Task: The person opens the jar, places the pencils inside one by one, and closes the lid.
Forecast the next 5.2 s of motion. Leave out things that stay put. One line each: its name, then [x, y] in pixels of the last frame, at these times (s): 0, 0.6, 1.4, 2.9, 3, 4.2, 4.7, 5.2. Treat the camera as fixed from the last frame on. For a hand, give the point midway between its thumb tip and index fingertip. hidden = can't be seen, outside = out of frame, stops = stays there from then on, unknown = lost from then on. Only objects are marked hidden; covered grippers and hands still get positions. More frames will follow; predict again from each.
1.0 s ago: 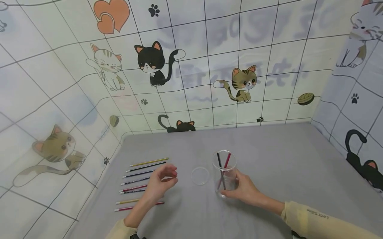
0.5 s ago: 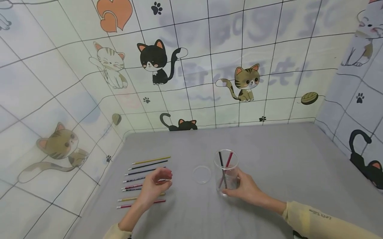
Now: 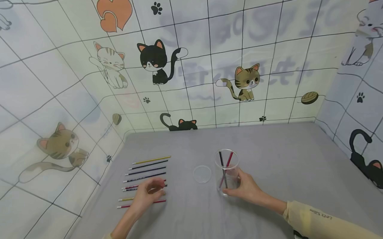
red pencil: [141, 204] [141, 204] [142, 205] [149, 178] [152, 177] [189, 149] [201, 141] [212, 133]
left hand: [167, 188] [162, 195] [163, 201] [164, 166] [167, 164] [193, 132] [203, 121] [210, 114]

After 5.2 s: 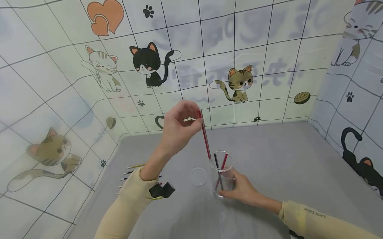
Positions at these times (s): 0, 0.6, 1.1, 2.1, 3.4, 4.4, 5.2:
red pencil: [205, 135] [211, 148] [212, 153] [214, 163] [221, 172] stops
left hand: [203, 116] [205, 129] [205, 137] [208, 145] [204, 145] [191, 161] [171, 175]

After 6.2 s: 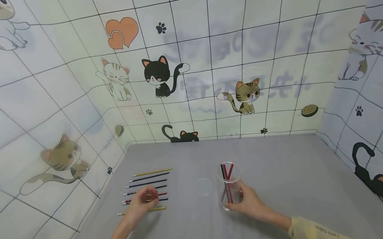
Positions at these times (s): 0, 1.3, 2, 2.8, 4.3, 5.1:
yellow pencil: [142, 211] [142, 211] [142, 211] [143, 209] [156, 188] [191, 163]
left hand: [161, 197] [159, 201] [159, 204] [162, 207] [177, 177] [209, 154]

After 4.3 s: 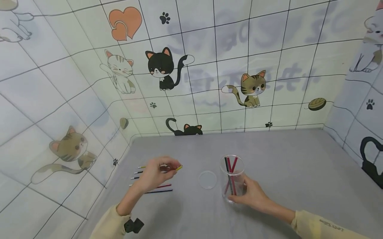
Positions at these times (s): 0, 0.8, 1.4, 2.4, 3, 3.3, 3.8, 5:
yellow pencil: [160, 181] [195, 156] [222, 145] [238, 144] [231, 159] [228, 164] [227, 183] [227, 183]
left hand: [181, 170] [214, 147] [238, 134] [250, 131] [241, 146] [235, 151] [231, 151] [181, 170]

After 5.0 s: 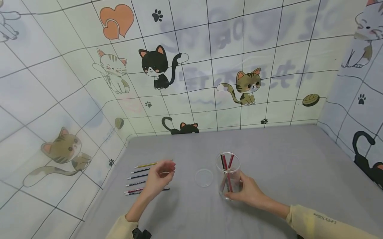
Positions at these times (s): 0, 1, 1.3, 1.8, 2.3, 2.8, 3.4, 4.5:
dark blue pencil: [147, 192] [147, 192] [147, 192] [147, 192] [147, 192] [147, 192] [147, 195] [160, 176]
left hand: [177, 170] [162, 185] [162, 187] [161, 188] [162, 188] [162, 190] [165, 191] [177, 169]

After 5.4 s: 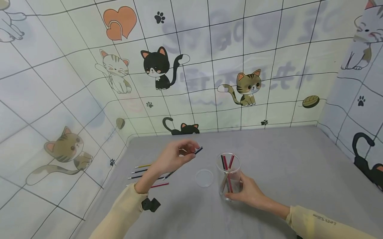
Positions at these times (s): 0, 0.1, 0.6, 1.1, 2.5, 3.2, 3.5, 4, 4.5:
dark blue pencil: [184, 163] [189, 160] [212, 151] [229, 145] [226, 174] [227, 180] stops
left hand: [199, 153] [204, 150] [228, 141] [243, 136] [229, 161] [224, 166] [208, 168] [191, 171] [179, 176]

